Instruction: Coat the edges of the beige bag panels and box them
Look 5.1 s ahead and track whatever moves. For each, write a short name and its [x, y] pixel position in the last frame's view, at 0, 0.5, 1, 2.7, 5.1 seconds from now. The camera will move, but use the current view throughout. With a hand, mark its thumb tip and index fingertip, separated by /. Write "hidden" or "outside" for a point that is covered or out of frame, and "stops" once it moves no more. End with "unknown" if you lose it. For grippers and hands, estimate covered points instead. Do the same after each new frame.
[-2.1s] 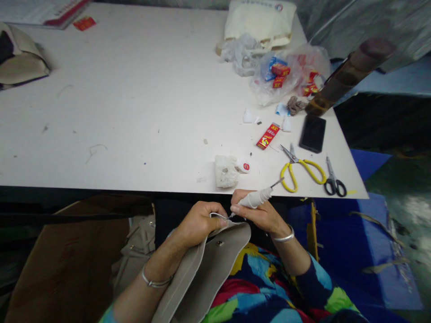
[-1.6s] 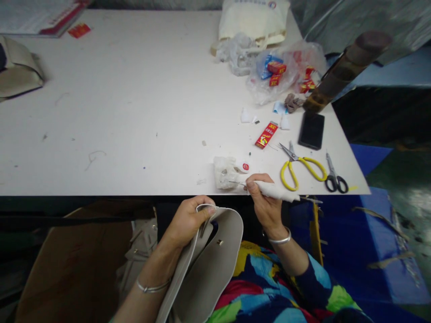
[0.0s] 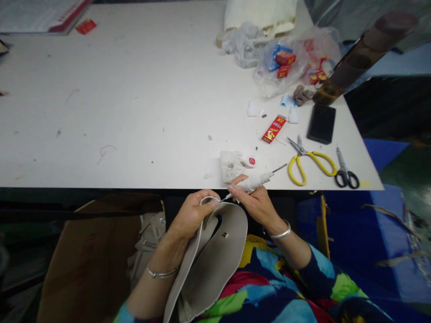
white-wrapped edge coating tool: [255, 182] [265, 233] [248, 228] outside [170, 205]
beige bag panel: [209, 257] [206, 264] [206, 275] outside hidden
left hand: [222, 203]/[218, 203] [216, 203]/[211, 203] [212, 209]/[211, 209] outside/[215, 254] unknown
right hand: [229, 188]/[231, 194] [228, 225]/[225, 217] [220, 218]/[216, 215] [311, 321]/[320, 306] [144, 199]/[158, 185]

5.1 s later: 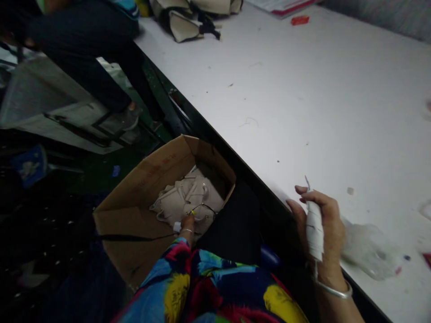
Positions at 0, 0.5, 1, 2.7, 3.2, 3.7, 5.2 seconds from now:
white-wrapped edge coating tool: [315, 230] [287, 191] [281, 191] outside outside outside outside
beige bag panel: hidden [204, 190] [209, 193] outside outside outside [301, 299]
right hand: [290, 198]/[303, 195] [271, 179]/[282, 186] [265, 182]/[276, 184] outside outside outside outside/[420, 307]

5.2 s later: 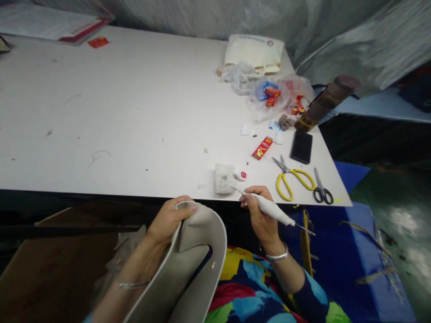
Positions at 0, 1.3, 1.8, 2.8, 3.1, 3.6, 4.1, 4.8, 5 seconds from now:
white-wrapped edge coating tool: [271, 208] [263, 198] [259, 199] [269, 207] [271, 203] [263, 200] [270, 200] [254, 193] [254, 192]
beige bag panel: [189, 265] [206, 258] [209, 268] [209, 263] [208, 258] [207, 258] [206, 260] [209, 265] [210, 266]
left hand: [199, 205]/[193, 210] [224, 210]/[221, 211] [229, 217]/[225, 218] [227, 216]/[223, 218] [223, 208]/[218, 210] [221, 206]/[214, 208] [222, 206]/[216, 208] [225, 210]/[219, 211] [226, 211]/[220, 212]
right hand: [246, 194]/[245, 194] [238, 189]/[240, 190] [236, 199]/[237, 207] [243, 201]/[242, 211] [247, 190]/[245, 194] [239, 188]/[239, 191] [242, 190]/[240, 196] [232, 192]/[233, 202] [233, 192]/[234, 201]

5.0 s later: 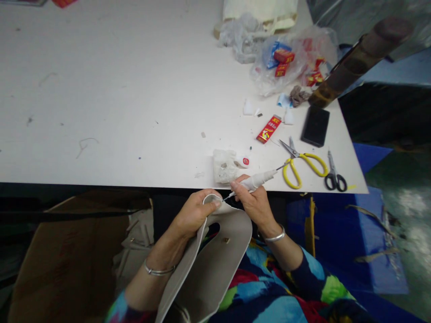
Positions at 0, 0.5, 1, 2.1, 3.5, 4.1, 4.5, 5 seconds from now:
white-wrapped edge coating tool: [256, 181] [263, 227] [256, 236] [248, 248] [222, 304] [211, 288] [205, 292] [206, 286]
beige bag panel: [207, 260] [208, 271] [205, 290] outside [124, 286] [116, 295] [136, 283] [139, 283]
left hand: [225, 203]/[219, 202] [220, 205]/[215, 204] [220, 218]/[217, 215] [221, 242]/[211, 227] [49, 271]/[38, 265] unknown
right hand: [233, 182]/[234, 192] [237, 214]/[228, 197] [220, 222]/[226, 215] [220, 237]/[222, 232] [189, 291]/[191, 269] [184, 276]/[198, 265] [191, 273]/[188, 274] [193, 267]/[189, 268]

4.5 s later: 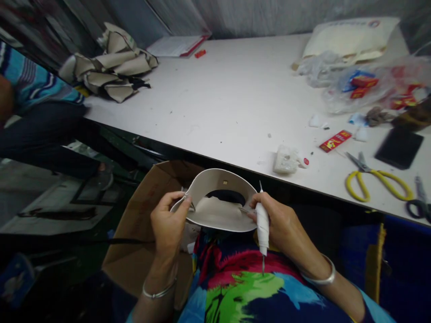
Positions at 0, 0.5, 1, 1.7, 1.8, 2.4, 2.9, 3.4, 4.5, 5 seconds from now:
white-wrapped edge coating tool: [262, 227] [263, 225] [267, 219] [257, 212] [258, 207] [260, 192] [303, 201] [354, 187] [324, 175] [323, 183]
beige bag panel: [219, 201] [220, 203] [219, 204] [212, 231] [213, 233] [220, 223] [198, 204] [231, 211] [250, 217] [250, 221]
left hand: [190, 197]/[186, 196] [192, 200]/[188, 197] [193, 208]/[185, 199] [219, 193]/[225, 168] [238, 196]/[250, 177] [249, 180]/[253, 178] [201, 152]/[197, 155] [268, 166]/[260, 170] [277, 189]/[274, 191] [278, 192]/[276, 194]
right hand: [252, 213]/[253, 209] [254, 210]/[253, 207] [258, 208]/[255, 204] [242, 197]/[249, 189] [248, 191]/[252, 186] [254, 177]/[259, 174] [280, 183]/[272, 171] [324, 168]/[320, 173] [301, 165]/[301, 166] [299, 177]/[295, 183]

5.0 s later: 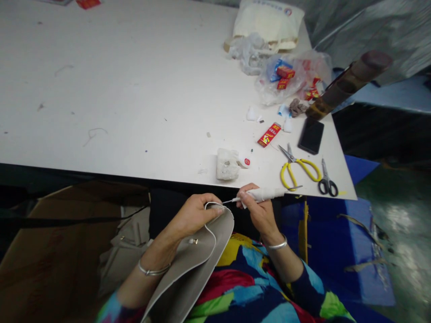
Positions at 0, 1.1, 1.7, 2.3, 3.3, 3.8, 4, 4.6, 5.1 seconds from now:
white-wrapped edge coating tool: [263, 195] [258, 206] [266, 191] [266, 189] [245, 190] [238, 190] [238, 192] [247, 227] [232, 229]
beige bag panel: [194, 265] [199, 255] [192, 252] [186, 254] [184, 267] [183, 268] [183, 268] [187, 270] [187, 278]
left hand: [224, 211]/[222, 210] [221, 209]/[218, 210] [207, 201]/[202, 203] [204, 202]/[199, 202] [209, 210]/[205, 210] [210, 210]/[207, 209] [209, 208]/[206, 207] [208, 211]/[207, 210] [209, 216]/[207, 214]
right hand: [240, 192]/[238, 197] [235, 199]/[233, 207] [243, 178]/[242, 181] [243, 176]/[243, 179] [219, 194]/[222, 200] [214, 195]/[218, 200] [214, 197]/[218, 202] [223, 215]/[217, 203] [211, 219]/[213, 212]

